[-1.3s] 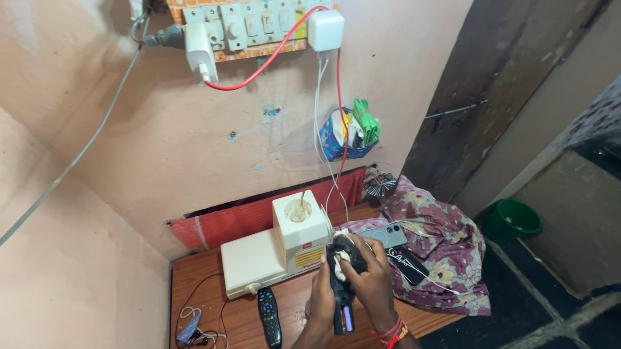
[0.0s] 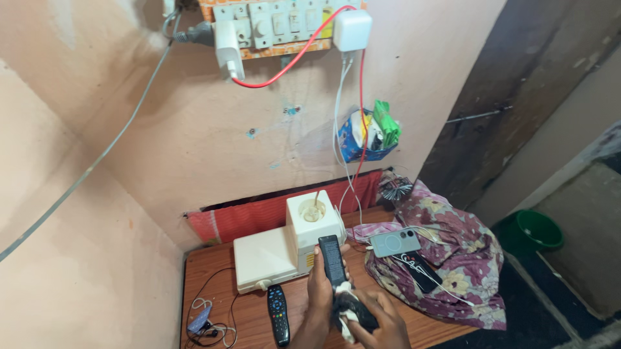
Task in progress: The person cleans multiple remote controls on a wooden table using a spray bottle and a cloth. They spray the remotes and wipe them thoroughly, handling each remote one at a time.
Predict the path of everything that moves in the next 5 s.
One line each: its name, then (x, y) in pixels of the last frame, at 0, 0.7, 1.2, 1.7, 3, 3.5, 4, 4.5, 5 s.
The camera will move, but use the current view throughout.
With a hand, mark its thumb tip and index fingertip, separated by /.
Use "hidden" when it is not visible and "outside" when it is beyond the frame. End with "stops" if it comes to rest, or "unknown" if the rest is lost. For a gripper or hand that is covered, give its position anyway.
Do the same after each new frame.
slim black remote with exposed battery: (337, 275) (311, 281) (282, 313) (277, 275) (286, 245) stops
rounded black remote with colored buttons: (278, 314) (278, 314) (278, 314) (278, 314) (275, 299) (283, 326) (289, 303) (283, 300) (309, 288)
black, white and red cloth: (351, 311) (363, 313) (370, 311) (363, 319) (362, 303) (359, 311) (343, 307) (361, 312) (361, 312)
spray bottle with blue nozzle: hidden (323, 301) (323, 301) (323, 301) (323, 301) (323, 301) (323, 301) (327, 298) (341, 311)
left hand: (315, 246)/(347, 244) (288, 256)/(319, 249) (262, 292)/(284, 287) (278, 273)/(258, 260) (292, 309)/(265, 288) (274, 318)/(291, 312) (271, 293)/(297, 288) (266, 289)/(293, 283) (295, 273)/(325, 275)
right hand: (351, 319)/(353, 286) (363, 315)/(363, 293) (371, 309)/(370, 302) (365, 318)/(364, 310) (369, 301)/(368, 289) (360, 309)/(368, 296) (339, 321)/(354, 289) (321, 294)/(324, 281) (323, 297)/(329, 288)

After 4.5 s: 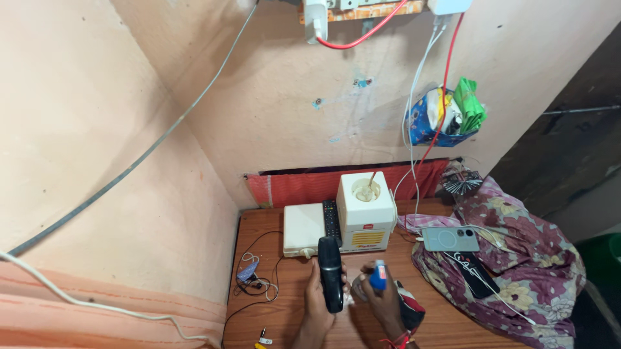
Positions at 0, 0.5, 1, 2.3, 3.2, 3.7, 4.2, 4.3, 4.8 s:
rounded black remote with colored buttons: (331, 274) (359, 268) (361, 270) (363, 257) (371, 237) (402, 257) (417, 284) (418, 278) (420, 267)
black, white and red cloth: (408, 306) (408, 306) (408, 306) (408, 306) (412, 292) (424, 290) (437, 251) (431, 239) (432, 228)
spray bottle with blue nozzle: (371, 282) (389, 298) (387, 302) (390, 326) (360, 311) (346, 304) stops
left hand: (311, 261)/(337, 260) (341, 251)/(372, 259) (344, 255)/(370, 260) (344, 245)/(372, 246) (340, 229)/(369, 217) (374, 246)/(400, 251) (394, 260)/(419, 259) (395, 257)/(418, 254) (396, 243)/(415, 238)
right hand: (363, 277)/(368, 265) (369, 281)/(375, 273) (366, 280)/(377, 284) (370, 318)/(377, 307) (379, 316)/(389, 284) (416, 295)/(425, 276) (410, 272)/(424, 247) (411, 256)/(426, 231) (412, 239)/(429, 214)

